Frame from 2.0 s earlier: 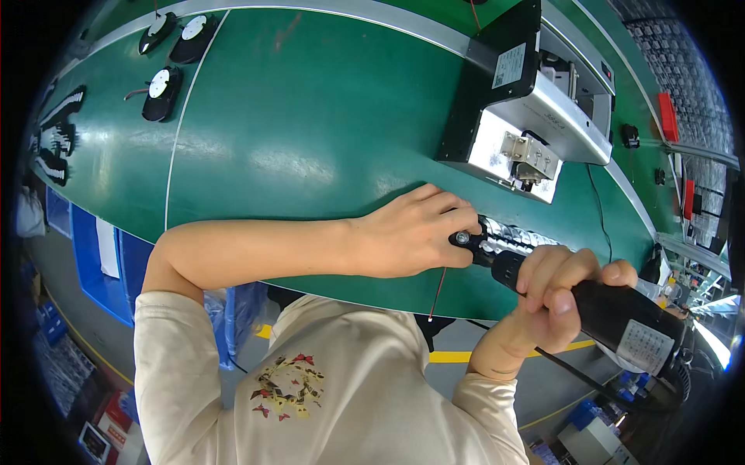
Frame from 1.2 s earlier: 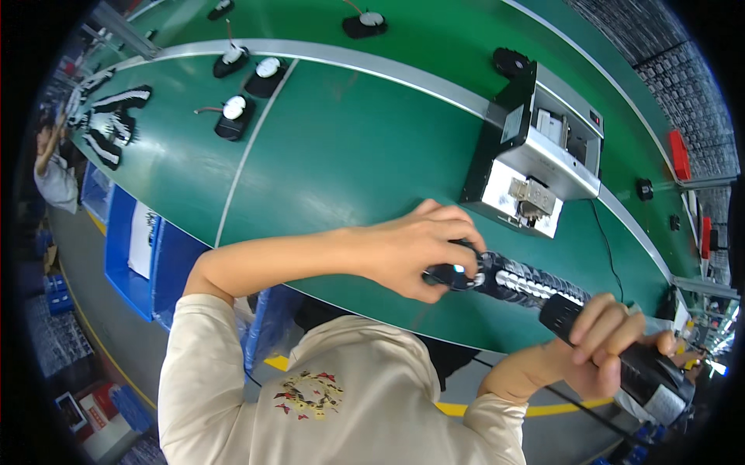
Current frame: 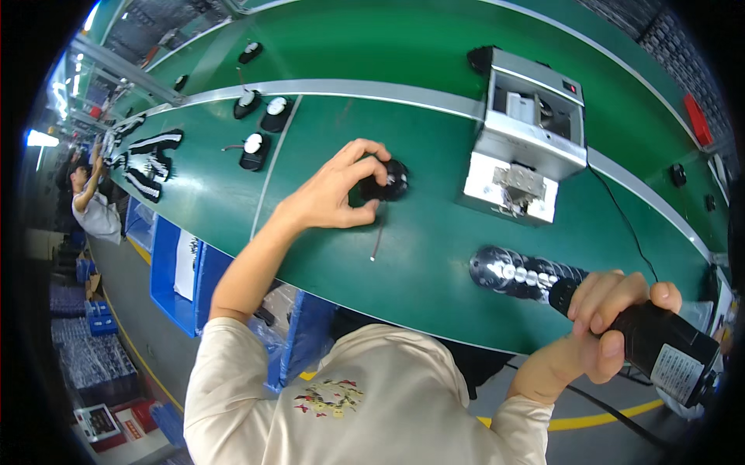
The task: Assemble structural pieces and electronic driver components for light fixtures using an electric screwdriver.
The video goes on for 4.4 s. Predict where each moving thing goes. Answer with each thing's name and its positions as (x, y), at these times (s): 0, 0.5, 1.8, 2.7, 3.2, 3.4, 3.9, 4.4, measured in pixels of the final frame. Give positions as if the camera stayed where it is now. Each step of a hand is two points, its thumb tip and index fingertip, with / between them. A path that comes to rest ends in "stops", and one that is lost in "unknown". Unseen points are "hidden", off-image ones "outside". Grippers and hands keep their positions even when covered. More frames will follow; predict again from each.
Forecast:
black electric screwdriver: (634, 331) (637, 343) (606, 179) (566, 258) (607, 197) (595, 173) (571, 285) (537, 300)
black wired light module: (384, 180) (487, 268) stops
left hand: (372, 194)/(378, 178) (470, 286)/(495, 283) (471, 290)/(484, 285) (467, 288)/(483, 283) (464, 290)/(479, 282) stops
right hand: (601, 343)/(671, 277) (602, 370)/(675, 291) (593, 159)/(617, 102) (522, 252)/(562, 221) (606, 187)/(633, 118) (582, 159)/(594, 100) (544, 282)/(597, 247) (497, 294)/(532, 270)

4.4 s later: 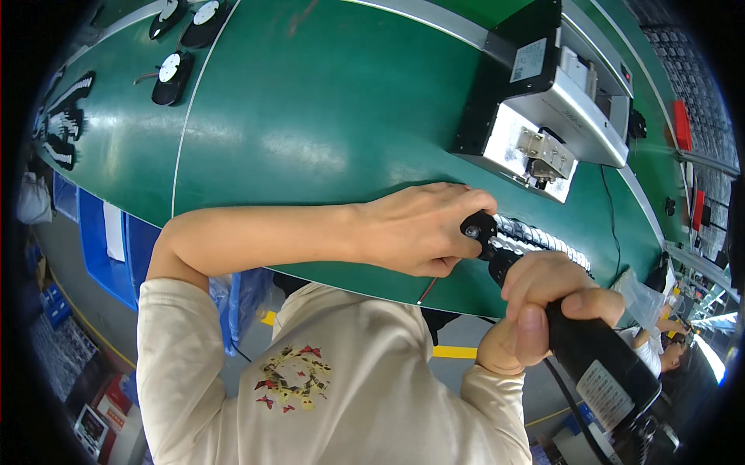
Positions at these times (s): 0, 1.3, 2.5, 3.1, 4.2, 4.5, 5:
black electric screwdriver: (576, 331) (637, 347) (633, 356) (673, 250) (605, 296) (660, 281) (636, 291)
black wired light module: (477, 229) (705, 141) stops
black wired light module: hidden (345, 50) (469, 223) (464, 225) (468, 228) stops
left hand: (455, 257)/(464, 251) (334, 9)/(328, 18) (453, 253)/(481, 251) (447, 252)/(460, 247) stops
right hand: (525, 306)/(579, 299) (603, 338)/(668, 313) (603, 350)/(669, 316) (675, 231)/(716, 191) (552, 259)/(608, 238) (656, 270)/(712, 232) (625, 280)/(687, 240)

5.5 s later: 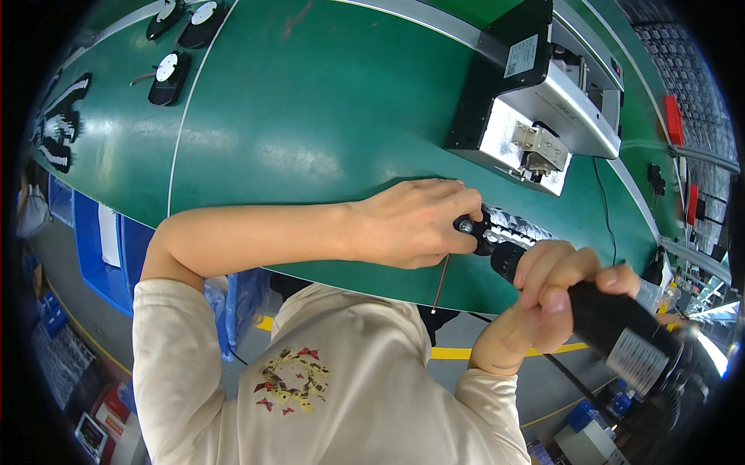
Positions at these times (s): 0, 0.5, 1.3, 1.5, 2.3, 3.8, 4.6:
black electric screwdriver: (588, 308) (595, 323) (639, 324) (639, 330) (638, 340) (651, 260) (626, 271)
black wired light module: (469, 226) (466, 220) (663, 151) stops
black wired light module: hidden hidden outside outside (484, 230) (483, 222) (481, 218)
left hand: (445, 251)/(459, 246) (442, 249)/(459, 242) outside outside (401, 216)/(421, 207) (446, 248)/(456, 245) (447, 247)/(461, 245)
right hand: (551, 291)/(612, 269) (562, 312)/(632, 284) (615, 310)/(670, 271) (613, 318)/(671, 280) (601, 328)/(677, 296) (642, 257)/(691, 210) (602, 275)/(652, 247)

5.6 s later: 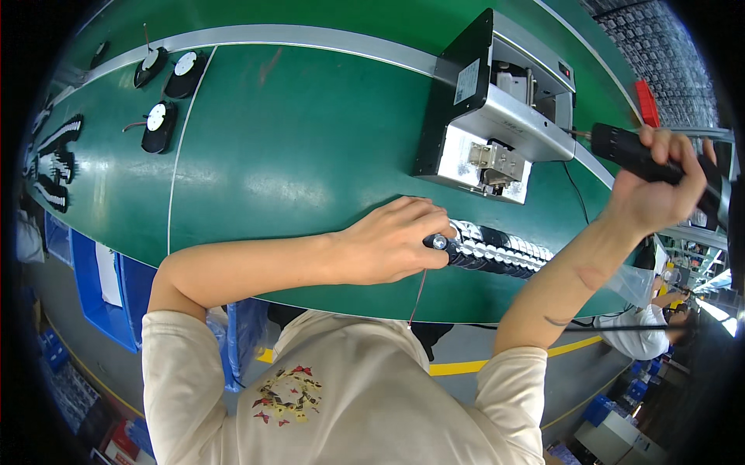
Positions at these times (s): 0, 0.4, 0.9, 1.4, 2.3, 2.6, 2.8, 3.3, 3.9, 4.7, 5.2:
black electric screwdriver: (663, 165) (631, 224) (604, 263) (548, 310) (624, 319) (625, 302) (631, 309) (627, 315) (622, 313) (625, 217) (594, 268)
black wired light module: (442, 242) (443, 242) (445, 244) (443, 244) (296, 14) outside outside (422, 3) stops
black wired light module: outside outside outside outside outside outside outside (342, 189) (471, 265) (453, 251) (441, 242)
left hand: (426, 267)/(429, 262) (426, 265)/(433, 261) (423, 263)/(437, 260) (418, 268)/(434, 264) (280, 42)/(304, 10) outside outside (283, 175)/(348, 129) (428, 269)/(446, 264) (431, 264)/(427, 258) (432, 266)/(433, 263)
right hand: (693, 162)/(697, 156) (661, 229)/(688, 185) (587, 255)/(637, 208) (503, 304)/(555, 280) (611, 320)/(664, 284) (601, 300)/(652, 266) (600, 301)/(648, 265) (612, 311)/(673, 277) (597, 308)/(669, 269) (622, 201)/(658, 143) (581, 266)/(622, 210)

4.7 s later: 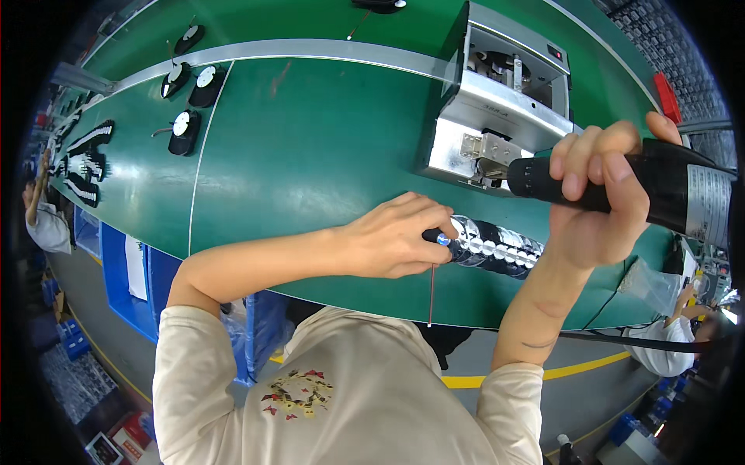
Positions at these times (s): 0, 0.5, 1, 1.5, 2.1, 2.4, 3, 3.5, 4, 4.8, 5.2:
black electric screwdriver: (623, 188) (587, 246) (555, 258) (617, 183) (557, 278) (533, 305) (624, 327) (625, 325) (626, 318) (625, 335) (627, 206)
black wired light module: (442, 238) (437, 232) (435, 233) (435, 232) (437, 234) (438, 236) (356, 197) outside stops
black wired light module: (189, 38) (189, 38) (189, 38) (189, 38) (189, 38) (189, 38) (189, 38) (281, 16) (331, 163) (488, 265) (448, 238)
left hand: (437, 262)/(432, 255) (438, 264)/(438, 260) (437, 266)/(439, 260) (434, 263)/(440, 259) (434, 266)/(444, 260) (434, 268)/(443, 262) (368, 204)/(396, 177) (285, 25)/(279, 8) (329, 143)/(324, 136) (436, 270)/(454, 258) (434, 265)/(442, 257)
right hand: (616, 170)/(647, 99) (572, 245)/(613, 176) (499, 244)/(550, 211) (620, 170)/(650, 103) (526, 274)/(586, 233) (483, 292)/(542, 268) (611, 346)/(686, 290) (588, 324)/(659, 283) (592, 315)/(660, 268) (590, 329)/(663, 293) (612, 188)/(657, 125)

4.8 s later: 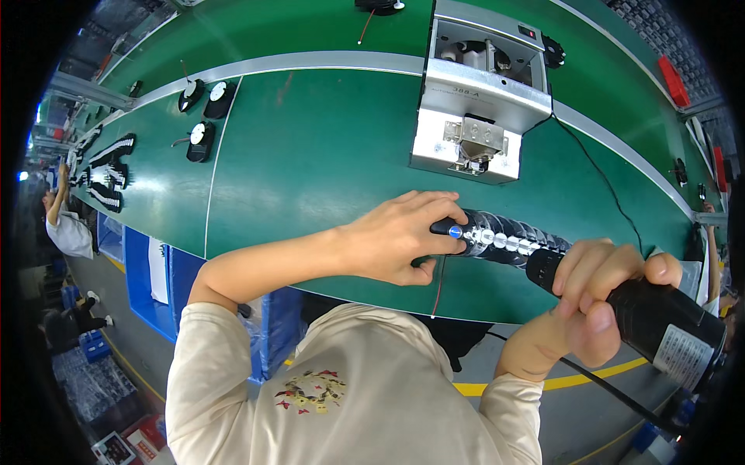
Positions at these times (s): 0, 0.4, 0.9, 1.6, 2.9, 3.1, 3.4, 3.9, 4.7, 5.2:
black electric screwdriver: (629, 312) (603, 158) (555, 199) (548, 202) (508, 275) (543, 258) (618, 275) (639, 272) (639, 267) (640, 277)
black wired light module: (452, 230) (435, 222) (422, 218) (418, 215) (418, 219) (415, 215) (345, 173) (329, 35) (287, 9) (287, 9)
black wired light module: hidden hidden hidden hidden hidden hidden hidden (347, 8) (347, 8) (338, 64)
left hand: (438, 263)/(454, 249) (435, 258)/(442, 249) (432, 257)/(442, 251) (432, 256)/(440, 250) (428, 261)/(442, 253) (422, 259)/(440, 251) (359, 188)/(378, 161) (347, 78)/(338, 48) (362, 41)/outside (326, 97)/(357, 65)
right hand: (587, 308)/(668, 258) (583, 141)/(619, 65) (534, 200)/(568, 128) (515, 204)/(571, 155) (463, 274)/(507, 237) (519, 284)/(587, 215) (607, 291)/(679, 217) (602, 268)/(668, 213) (587, 258)/(647, 216) (591, 264)/(647, 222)

